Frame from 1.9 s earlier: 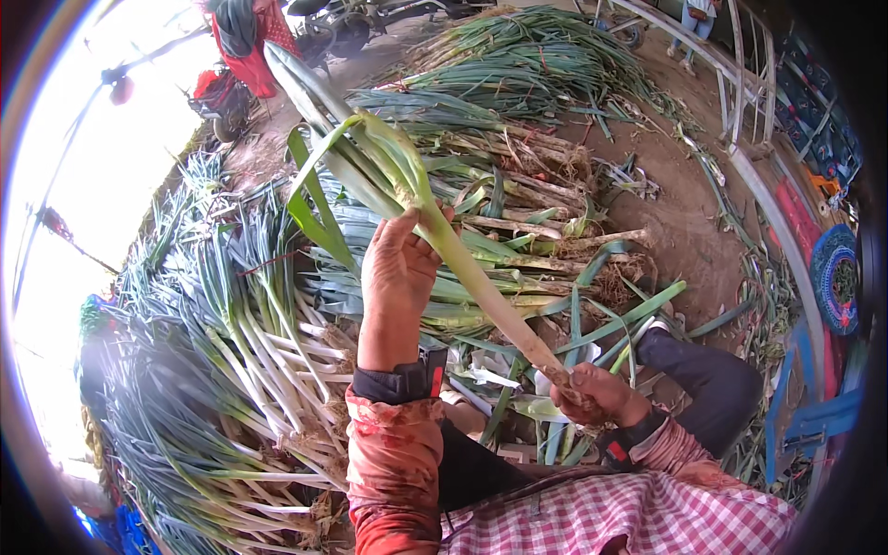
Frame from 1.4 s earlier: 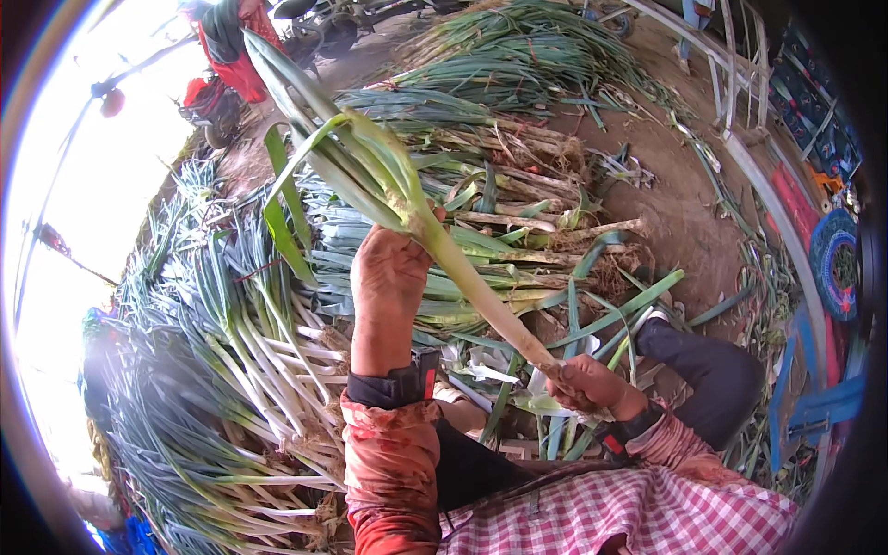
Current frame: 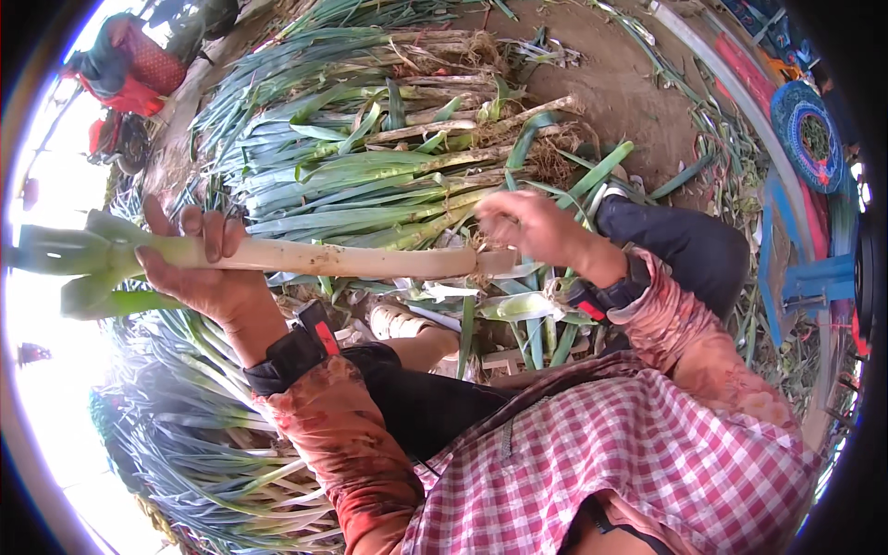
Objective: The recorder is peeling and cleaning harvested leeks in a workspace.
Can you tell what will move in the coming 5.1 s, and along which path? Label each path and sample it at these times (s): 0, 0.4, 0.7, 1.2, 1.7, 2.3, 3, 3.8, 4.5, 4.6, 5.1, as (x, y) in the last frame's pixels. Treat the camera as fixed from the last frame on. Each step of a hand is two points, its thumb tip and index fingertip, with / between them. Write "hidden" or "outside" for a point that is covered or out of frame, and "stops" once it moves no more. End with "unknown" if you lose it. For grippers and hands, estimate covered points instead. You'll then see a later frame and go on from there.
large thick leek: (222, 254) (231, 240) (231, 243) (225, 247) (221, 261) (230, 251) (266, 234) (325, 206) (275, 213) (274, 224) (271, 234)
pale strip of leek skin: hidden hidden hidden (406, 242) (397, 243) (416, 228) (457, 230) (504, 234) stops
left hand: (142, 253)/(156, 195) (174, 213)/(201, 214) (169, 224)/(192, 236) (154, 238)/(177, 248) (140, 247)/(167, 236) (166, 229)/(186, 241) (205, 192)/(223, 207) (296, 166)/(301, 179) (236, 174)/(240, 179) (234, 183)/(238, 191) (240, 193)/(243, 203)
right hand: (497, 228)/(497, 211) (458, 262)/(450, 255) (453, 250)/(451, 248) (445, 243)/(449, 248) (441, 256)/(439, 272) (453, 245)/(450, 235) (442, 212)/(428, 197) (368, 247)/(373, 218) (459, 264)/(445, 302) (497, 232)/(466, 282) (564, 329)/(578, 351)

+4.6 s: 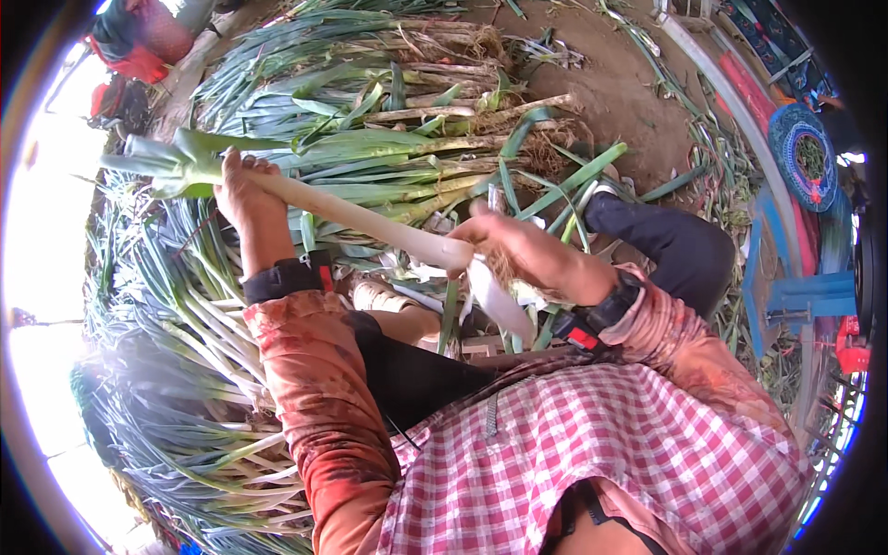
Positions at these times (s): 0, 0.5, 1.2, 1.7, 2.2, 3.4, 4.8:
large thick leek: (271, 185) (267, 193) (324, 131) (335, 140) (386, 105) (369, 159) (484, 197)
left hand: (234, 147)/(237, 155) (239, 157)/(240, 167) (286, 113)/(304, 118) (263, 132)/(283, 135) (199, 178)/(230, 154) (268, 124)/(286, 119) (237, 153)/(230, 172)
right hand: (481, 204)/(449, 253) (542, 305)/(556, 329) (454, 226)/(459, 180) (483, 262)/(478, 227) (551, 247)/(505, 243) (477, 252)/(447, 222) (589, 280)/(554, 261)

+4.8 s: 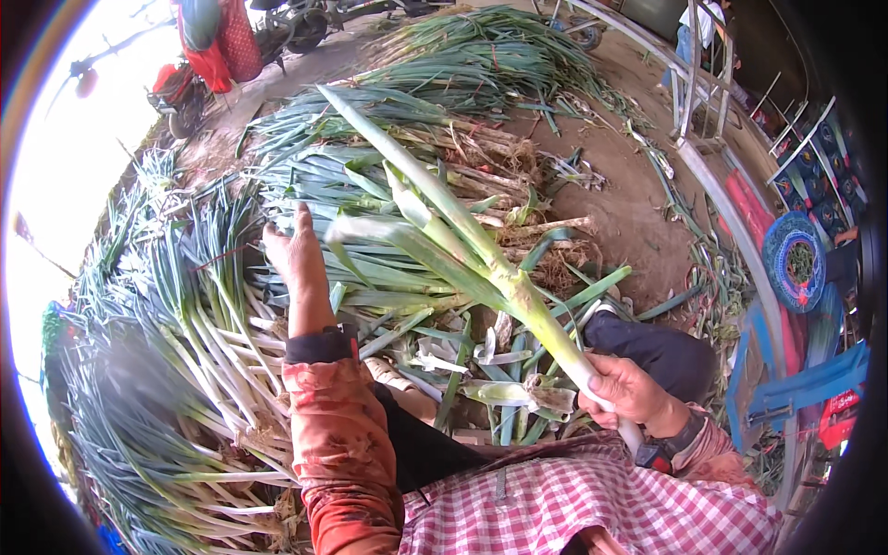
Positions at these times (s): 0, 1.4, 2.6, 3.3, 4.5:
large thick leek: (524, 302) (525, 346) (538, 364) (538, 358) (405, 228)
left hand: (316, 199)/(298, 213) (486, 275)/(457, 286) (480, 278)/(451, 291) (441, 253)/(418, 268) (375, 172)/(408, 192)
right hand: (598, 378)/(570, 362) (611, 413)/(589, 388) (627, 426)/(613, 396) (620, 421)/(607, 391) (458, 307)/(439, 287)

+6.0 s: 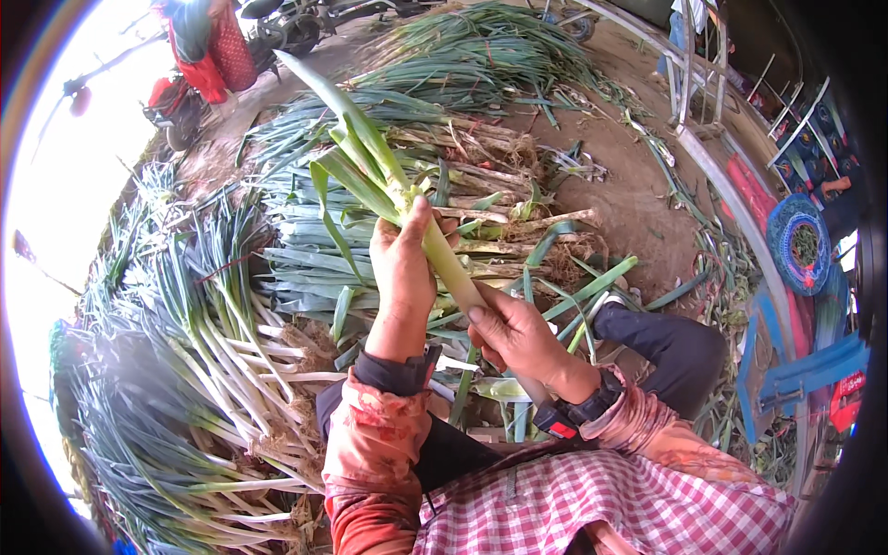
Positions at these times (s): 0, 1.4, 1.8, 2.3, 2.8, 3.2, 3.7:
large thick leek: (427, 233) (427, 256) (423, 276) (433, 267) (434, 280) (448, 260) (438, 254)
left hand: (423, 202)/(421, 201) (340, 196)/(356, 189) (333, 191)/(346, 189) (338, 205)/(342, 199) (288, 207)/(296, 209) (331, 206)/(349, 210) (370, 214)/(384, 204)
right hand: (474, 311)/(462, 289) (496, 346)/(476, 322) (498, 358)/(475, 339) (506, 352)/(484, 330) (519, 359)/(494, 340) (520, 346)/(497, 327) (518, 333)/(488, 324)

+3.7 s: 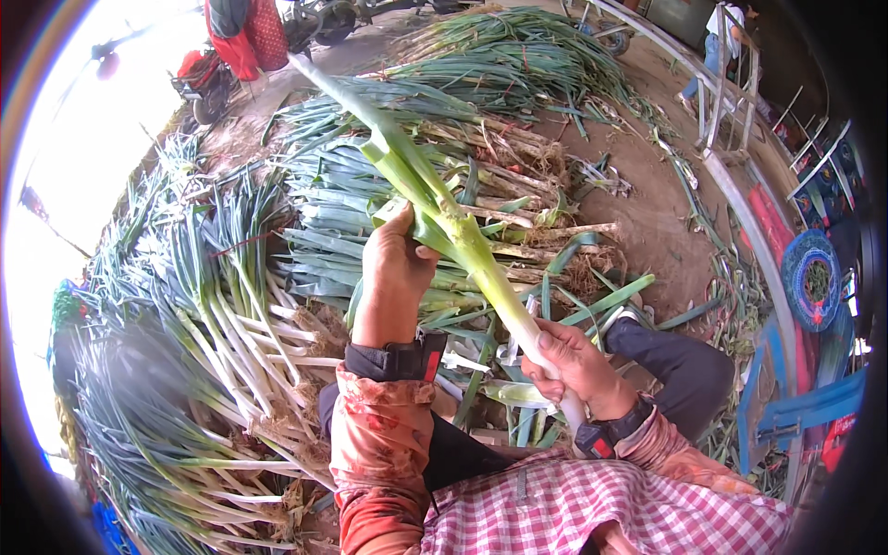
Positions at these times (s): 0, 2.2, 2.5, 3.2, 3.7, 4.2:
large thick leek: (472, 250) (393, 208) (411, 208) (439, 265) (202, 278) hidden
left hand: (406, 202)/(421, 194) (419, 193)/(422, 203) (415, 191)/(422, 200) (457, 279)/(464, 281) (208, 259)/(215, 258) (293, 236)/(311, 212)
right hand: (544, 336)/(514, 324) (480, 325)/(484, 312) (489, 344)/(493, 346) (500, 342)/(503, 356) (497, 357)/(494, 365) (510, 345)/(515, 347)

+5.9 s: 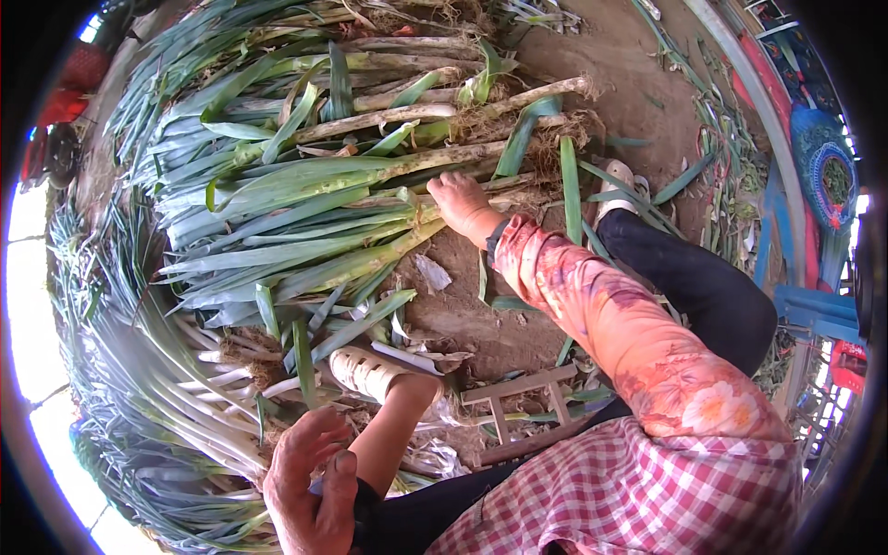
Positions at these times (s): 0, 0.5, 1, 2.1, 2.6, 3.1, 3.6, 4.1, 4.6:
leek with dirty brown stem: (402, 200) (418, 197) (384, 210) (507, 206) (445, 216) (400, 290) (346, 346) (291, 338) (241, 372)
slender white-stemmed leek: (382, 232) (365, 260) (350, 326) (396, 294) (380, 295) (372, 322) (348, 358) (295, 353) (260, 395)
left hand: (342, 455)/(320, 405) (361, 443)/(344, 411) (371, 355)/(356, 336) (453, 301)/(458, 296) (442, 298)/(447, 287) (356, 310)/(360, 278) (282, 330)/(287, 306) (189, 376)/(202, 348) (157, 390)/(169, 346)
right hand: (440, 200)/(438, 192) (422, 232)/(428, 217) (364, 237)/(369, 223) (504, 199)/(478, 201) (501, 290)/(496, 295) (508, 353)/(535, 348) (531, 330)/(542, 327) (593, 252)/(594, 255) (433, 396)/(404, 370)

